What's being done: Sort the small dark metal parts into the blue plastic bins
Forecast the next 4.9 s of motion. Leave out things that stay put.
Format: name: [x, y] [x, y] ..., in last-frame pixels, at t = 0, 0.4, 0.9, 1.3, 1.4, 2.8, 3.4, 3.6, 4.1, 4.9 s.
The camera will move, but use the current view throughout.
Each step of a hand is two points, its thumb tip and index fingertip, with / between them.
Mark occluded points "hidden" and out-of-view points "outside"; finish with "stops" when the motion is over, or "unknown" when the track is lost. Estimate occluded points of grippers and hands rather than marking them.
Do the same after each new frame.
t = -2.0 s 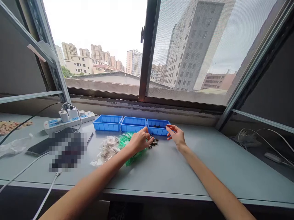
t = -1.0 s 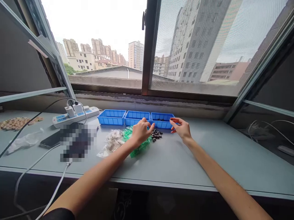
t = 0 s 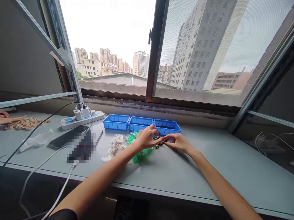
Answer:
small dark metal part: hidden [163, 140] [161, 140] [160, 134] stops
left hand: [163, 138]/[158, 138] [158, 126]/[156, 130] [155, 127]/[157, 133] [157, 131]/[158, 135] [158, 132]/[158, 136] [160, 136]/[159, 136] [160, 133]/[159, 135] [161, 133]/[159, 135] [161, 135]/[159, 137] [161, 137]/[159, 138]
right hand: [165, 142]/[163, 141] [165, 142]/[162, 141] [165, 143]/[160, 141] [162, 136]/[159, 137] [162, 132]/[160, 137] [160, 134]/[158, 136] [160, 135]/[158, 132] [160, 135]/[158, 132] [161, 133]/[158, 132] [159, 134]/[157, 134]

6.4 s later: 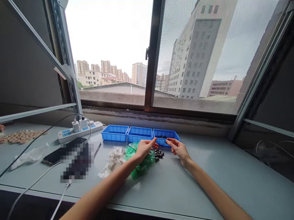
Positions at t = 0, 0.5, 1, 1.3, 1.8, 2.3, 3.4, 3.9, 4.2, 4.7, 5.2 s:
small dark metal part: [166, 140] [161, 144] [161, 144] [163, 143] [173, 138] [175, 136] hidden hidden hidden hidden hidden
small dark metal part: hidden hidden hidden hidden hidden hidden [164, 153] [164, 153] [164, 152] [163, 145] [161, 144]
left hand: [157, 137]/[159, 147] [161, 145]/[160, 147] [162, 144]/[161, 149] [161, 143]/[159, 146] [156, 138]/[160, 143] [156, 137]/[160, 144] [155, 141]/[160, 145] [155, 142]/[160, 145] [156, 143]/[160, 145] [163, 144]/[162, 148] [161, 144]/[161, 149]
right hand: [166, 140]/[166, 139] [161, 145]/[160, 142] [160, 148]/[158, 144] [163, 143]/[161, 143] [171, 137]/[171, 138] [173, 136]/[174, 138] [164, 155]/[163, 153] [165, 155]/[163, 153] [166, 153]/[164, 152] [163, 147]/[163, 143] [161, 146]/[160, 145]

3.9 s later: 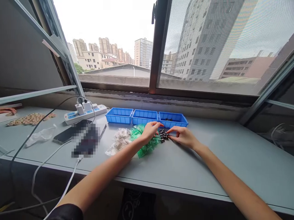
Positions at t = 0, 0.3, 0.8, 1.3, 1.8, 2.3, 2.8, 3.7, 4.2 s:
small dark metal part: [168, 134] [169, 134] [168, 127] [166, 126] [165, 127] [165, 128] [165, 128] [166, 128] [166, 126]
left hand: [160, 124]/[164, 127] [161, 125]/[164, 127] [168, 126]/[166, 129] [166, 126]/[165, 130] [166, 126]/[165, 130] [166, 128]/[164, 131] [166, 127]/[164, 132] [168, 127]/[165, 131] [168, 125]/[166, 128]
right hand: [169, 136]/[167, 135] [170, 135]/[168, 134] [168, 129]/[167, 125] [166, 128]/[165, 127] stops

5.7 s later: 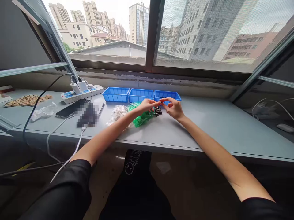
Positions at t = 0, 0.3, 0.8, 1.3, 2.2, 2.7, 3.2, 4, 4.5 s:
small dark metal part: [161, 103] [159, 103] [157, 102] [167, 96] hidden hidden hidden hidden hidden
small dark metal part: hidden hidden hidden hidden hidden hidden [158, 112] [162, 104] [161, 98]
right hand: [159, 103]/[158, 102] [157, 105]/[158, 102] [158, 103]/[156, 102] [166, 96]/[166, 98] [166, 95]/[164, 94] [164, 100]/[161, 97] [159, 114]/[158, 113] [159, 107]/[158, 105] [161, 100]/[158, 98]

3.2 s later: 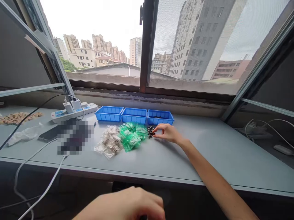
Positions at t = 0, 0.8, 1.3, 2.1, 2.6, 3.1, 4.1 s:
small dark metal part: [153, 133] [156, 126] [155, 120] [157, 118] [158, 118] [164, 115] [169, 116]
right hand: [154, 136]/[153, 134] [153, 128]/[153, 126] [154, 123]/[152, 119] [157, 120]/[155, 117] [158, 117]/[156, 118] [162, 115]/[163, 116] [167, 116]/[167, 116]

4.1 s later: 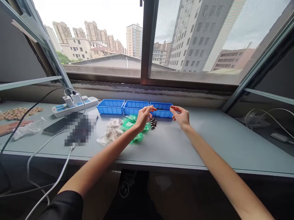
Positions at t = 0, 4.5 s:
right hand: [169, 107]/[169, 107] [152, 122]/[151, 122]

